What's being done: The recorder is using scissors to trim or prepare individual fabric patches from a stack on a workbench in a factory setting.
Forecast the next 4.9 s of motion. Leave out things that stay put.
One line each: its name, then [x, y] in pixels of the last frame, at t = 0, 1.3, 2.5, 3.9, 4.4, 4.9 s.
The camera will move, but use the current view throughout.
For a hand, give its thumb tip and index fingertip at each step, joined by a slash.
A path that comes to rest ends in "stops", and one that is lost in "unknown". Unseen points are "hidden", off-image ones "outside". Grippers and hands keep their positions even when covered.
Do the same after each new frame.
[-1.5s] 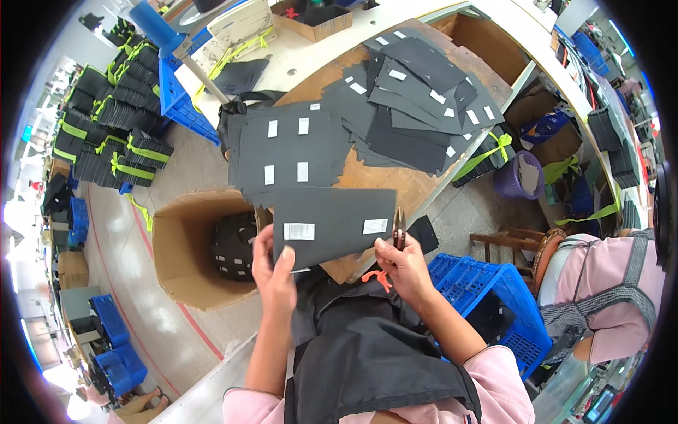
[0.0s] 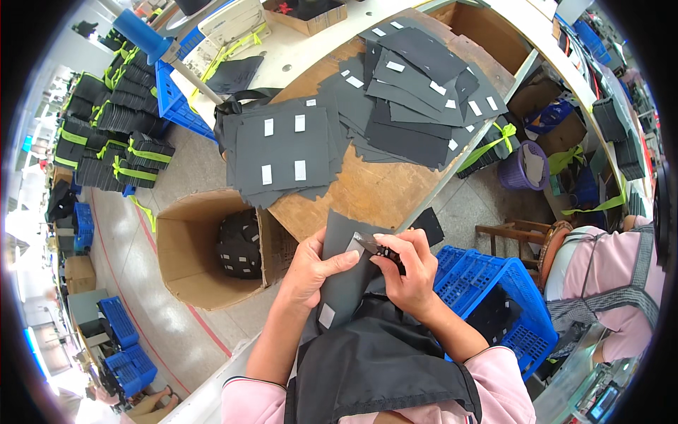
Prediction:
thread snips: [379, 249] [380, 229] [360, 249] [365, 249] [373, 250] [374, 251]
gray fabric patch with white tabs: [344, 270] [327, 278] [318, 276] [337, 266] stops
left hand: [357, 254]/[355, 231] [340, 228]/[343, 229] [323, 247]/[321, 230] [336, 239]/[322, 219] stops
right hand: [375, 256]/[380, 236] [361, 225]/[360, 212] [362, 253]/[355, 238] [356, 257]/[360, 238] [363, 254]/[370, 238] [365, 254]/[367, 239]

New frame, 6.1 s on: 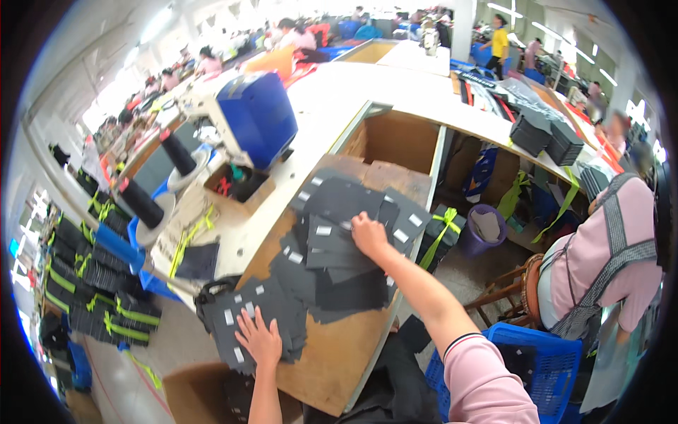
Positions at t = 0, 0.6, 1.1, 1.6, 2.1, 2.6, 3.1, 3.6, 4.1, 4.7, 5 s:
thread snips: hidden [371, 289] [383, 341] [367, 381] [370, 387] [373, 376] [373, 377] [380, 366] [417, 381] [362, 376] [368, 380]
gray fabric patch with white tabs: [246, 326] [247, 344] stops
gray fabric patch with white tabs: [344, 202] [333, 304] [337, 404] [326, 416] [326, 418] [336, 413] [343, 420] [351, 410] [338, 392] [341, 408] [339, 408]
left hand: [274, 324]/[256, 310] [328, 311]/[268, 275] [330, 376]/[331, 372] [333, 390]/[337, 382] [335, 394]/[341, 385] [341, 390]/[344, 383] [345, 389]/[346, 381] [323, 371]/[327, 368] [334, 380]/[317, 386] [336, 392]/[318, 387] [336, 393]/[320, 388]
right hand: [354, 227]/[358, 224] [379, 291]/[377, 281] [376, 344]/[377, 339] [365, 387]/[361, 373] [370, 392]/[365, 382] [367, 385]/[364, 371] [370, 384]/[369, 370] [370, 380]/[361, 369] [393, 376]/[389, 371] [367, 377]/[359, 369] [374, 381]/[368, 373]

